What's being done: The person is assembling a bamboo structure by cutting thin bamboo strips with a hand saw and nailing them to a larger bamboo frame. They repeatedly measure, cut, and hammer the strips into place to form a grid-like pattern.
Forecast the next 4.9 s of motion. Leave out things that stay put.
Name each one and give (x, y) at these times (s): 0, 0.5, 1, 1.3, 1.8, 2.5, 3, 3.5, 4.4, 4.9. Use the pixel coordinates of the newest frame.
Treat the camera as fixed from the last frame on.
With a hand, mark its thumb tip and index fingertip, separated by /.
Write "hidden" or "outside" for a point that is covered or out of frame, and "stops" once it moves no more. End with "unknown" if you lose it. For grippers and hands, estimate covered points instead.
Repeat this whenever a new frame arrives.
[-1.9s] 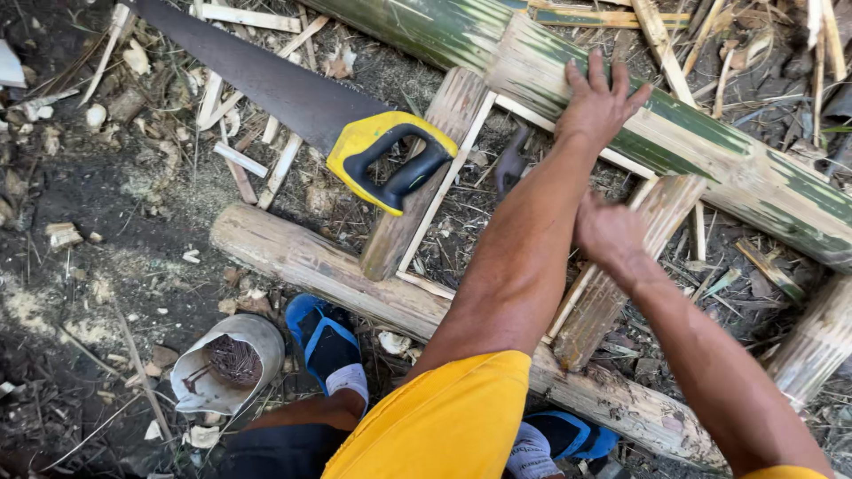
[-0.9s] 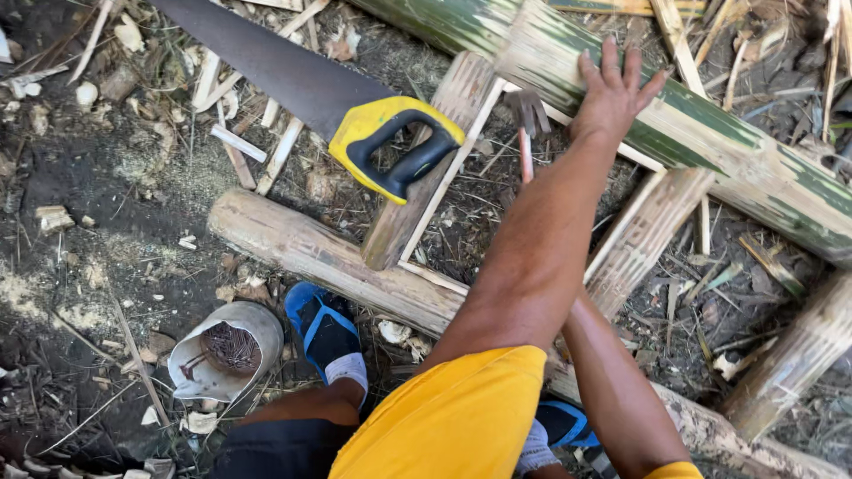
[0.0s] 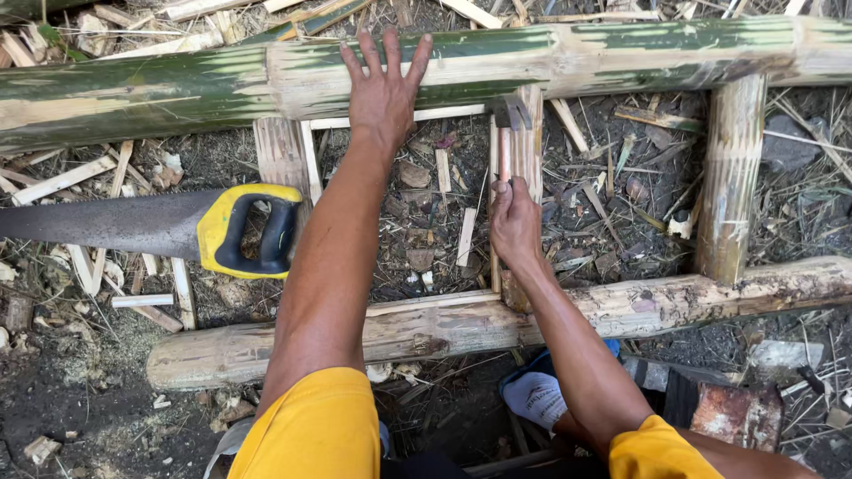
claw hammer: (505, 162) (503, 164) (467, 242) (471, 253) (457, 233) (442, 205) (456, 244) (455, 231) (492, 212) (446, 207)
left hand: (386, 101)/(424, 34) (400, 118)/(422, 33) (414, 150)/(425, 41) (416, 160)/(429, 52) (406, 162)/(418, 52) (401, 164)/(416, 58) (407, 169)/(416, 58) (403, 170)/(412, 58) (359, 290)/(354, 272) (345, 240)/(266, 247)
right hand: (505, 182)/(495, 190) (501, 185)/(495, 191) (479, 234)/(470, 236) (478, 247)/(468, 244) (458, 226)/(451, 223) (443, 193)/(438, 208) (457, 238)/(446, 234) (462, 228)/(450, 227) (502, 224)/(514, 208) (451, 220)/(480, 203)

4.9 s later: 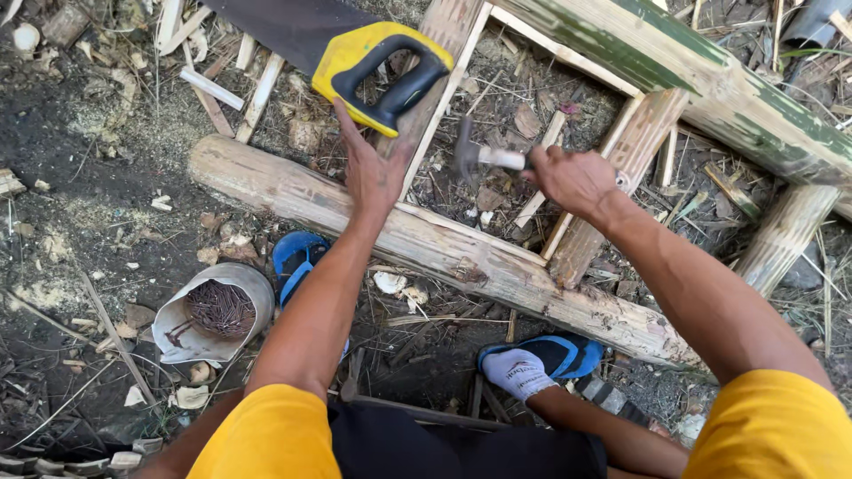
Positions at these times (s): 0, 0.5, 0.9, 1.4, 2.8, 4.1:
claw hammer: (519, 161) (538, 77) (537, 78) (525, 149) (535, 99) (531, 126)
left hand: (410, 139)/(330, 99) (380, 127)/(326, 118) (379, 127)/(340, 109) (379, 128)/(337, 107) (369, 128)/(332, 106) (364, 125)/(327, 103)
right hand: (522, 175)/(550, 174) (540, 84)/(534, 100) (538, 85)/(532, 99) (526, 162)/(547, 168) (532, 143)/(543, 147) (534, 136)/(564, 145)

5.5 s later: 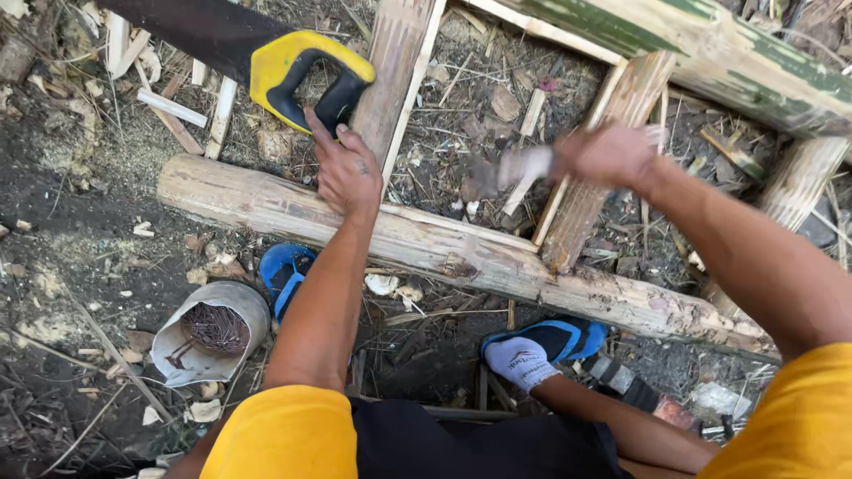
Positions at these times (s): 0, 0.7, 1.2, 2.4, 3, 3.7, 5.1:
claw hammer: (539, 162) (546, 121) (544, 133) (602, 131) (657, 167) (677, 146) (644, 175)
hand saw with yellow handle: (213, 33) (213, 33) (213, 33) (255, 13) (728, 61) (769, 22) (655, 85)
left hand: (342, 127)/(303, 107) (339, 128)/(298, 108) (337, 126)/(297, 108) (369, 137)/(342, 112) (574, 146)/(569, 120) (589, 194)/(591, 182) (282, 242)/(271, 224)
right hand: (545, 173)/(574, 174) (552, 143)/(585, 142) (544, 162)/(569, 159) (596, 155)/(590, 157) (652, 177)/(647, 172) (660, 137)/(669, 121) (616, 194)/(634, 193)

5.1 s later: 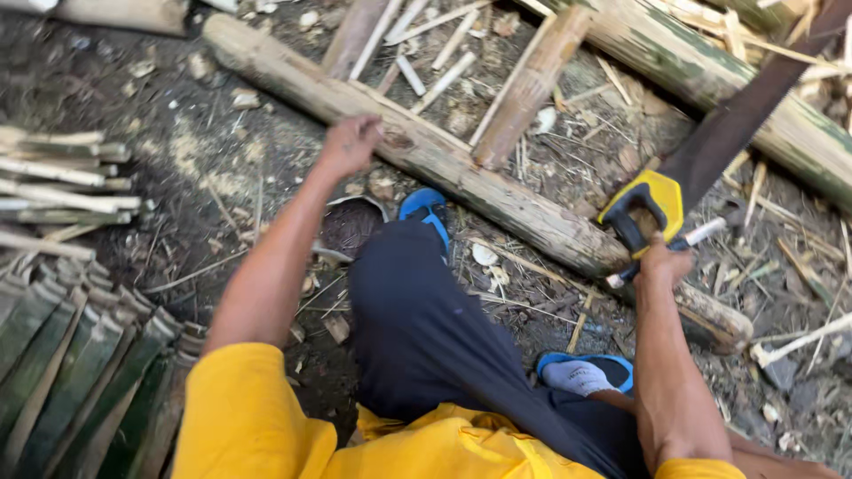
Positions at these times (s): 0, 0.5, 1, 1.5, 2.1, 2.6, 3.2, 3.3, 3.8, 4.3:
claw hammer: (682, 242) (500, 196) (387, 249) (378, 240) stops
hand saw with yellow handle: (712, 144) (582, 244) (582, 244) (582, 244) (582, 244) (582, 244) (721, 250) (739, 258) outside outside
long thin bamboo strip: hidden hidden outside outside (46, 258) (92, 274) (415, 101) (524, 159) (765, 316) (826, 408)
left hand: (381, 129)/(377, 118) (283, 251)/(286, 243) (205, 326)/(207, 318) (95, 339)/(81, 343) (79, 257)/(86, 251) (85, 256)/(71, 236) (335, 158)/(332, 117) (416, 173)/(410, 139) (609, 262)/(593, 260) (669, 348)/(671, 324)
right hand: (654, 233)/(670, 240) (480, 220)/(493, 207) (382, 281)/(375, 253) (372, 253)/(375, 238) (482, 291)/(482, 283) (547, 299)/(546, 291) (620, 322)/(655, 307) (643, 347)/(667, 321) outside outside

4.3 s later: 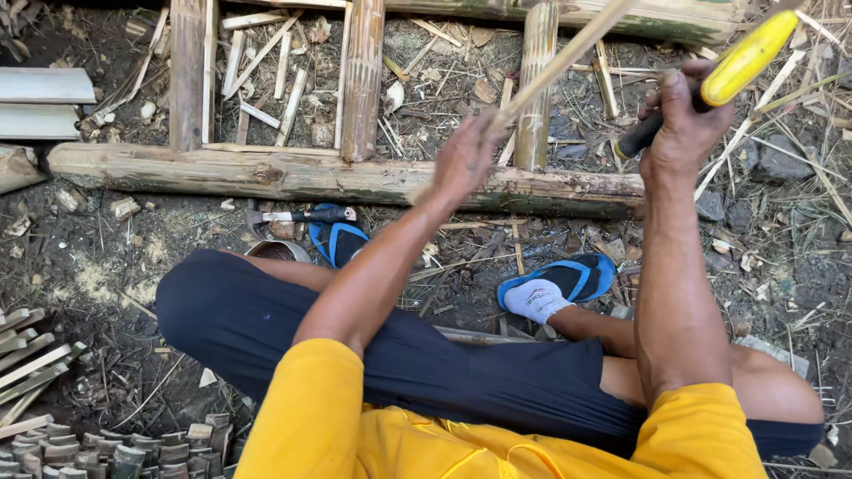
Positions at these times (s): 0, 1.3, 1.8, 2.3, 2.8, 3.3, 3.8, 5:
hand saw with yellow handle: (779, 29) (690, 138) (687, 147) (698, 159) (699, 163) (703, 161) (705, 164) (270, 225)
long thin bamboo strip: (559, 61) (522, 116) (520, 115) (563, 113) (575, 112) (579, 114) (573, 123) (203, 202)
left hand: (499, 129)/(499, 113) (444, 157)/(454, 154) (490, 153)/(492, 149) (508, 160)/(509, 157) (517, 165)/(520, 159) (516, 168)/(520, 161) (511, 171)/(517, 163) (261, 242)/(246, 228)
right hand: (667, 68)/(685, 64) (598, 149)/(631, 137) (602, 160)/(634, 150) (582, 173)/(617, 165) (583, 175)/(617, 168) (585, 171)/(620, 165) (585, 175)/(619, 171) (363, 261)/(367, 254)

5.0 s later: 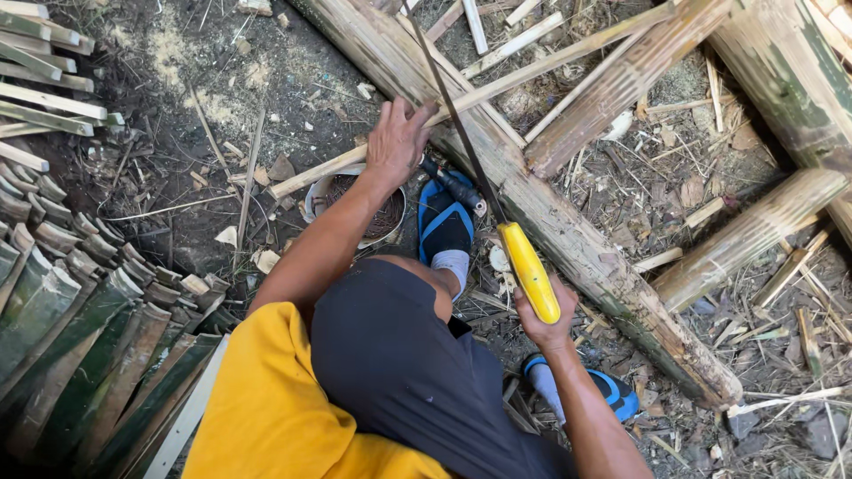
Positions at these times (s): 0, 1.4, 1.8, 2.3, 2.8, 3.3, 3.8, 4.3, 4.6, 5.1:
hand saw with yellow handle: (463, 140) (435, 116) (459, 146) (457, 140) (449, 129) (438, 107) (429, 93) (418, 99) (450, 132) (448, 113)
long thin bamboo strip: (486, 92) (455, 41) (455, 48) (457, 37) (462, 38) (471, 44) (469, 43) (447, 37) (447, 38) (455, 46)
left hand: (429, 133)/(434, 107) (404, 76)/(397, 117) (405, 78)/(392, 117) (403, 74)/(389, 119) (406, 73)/(394, 101) (413, 78)/(397, 111) (412, 80)/(396, 109) (391, 71)/(380, 108) (400, 74)/(372, 113) (410, 67)/(376, 101)
right hand: (519, 288)/(529, 285) (498, 251)/(504, 244) (543, 297)/(542, 281) (541, 290)/(541, 274) (536, 279)/(532, 264) (513, 260)/(515, 242) (497, 231)/(507, 223) (492, 225)/(503, 221) (525, 267)/(533, 261) (512, 246)/(514, 233)

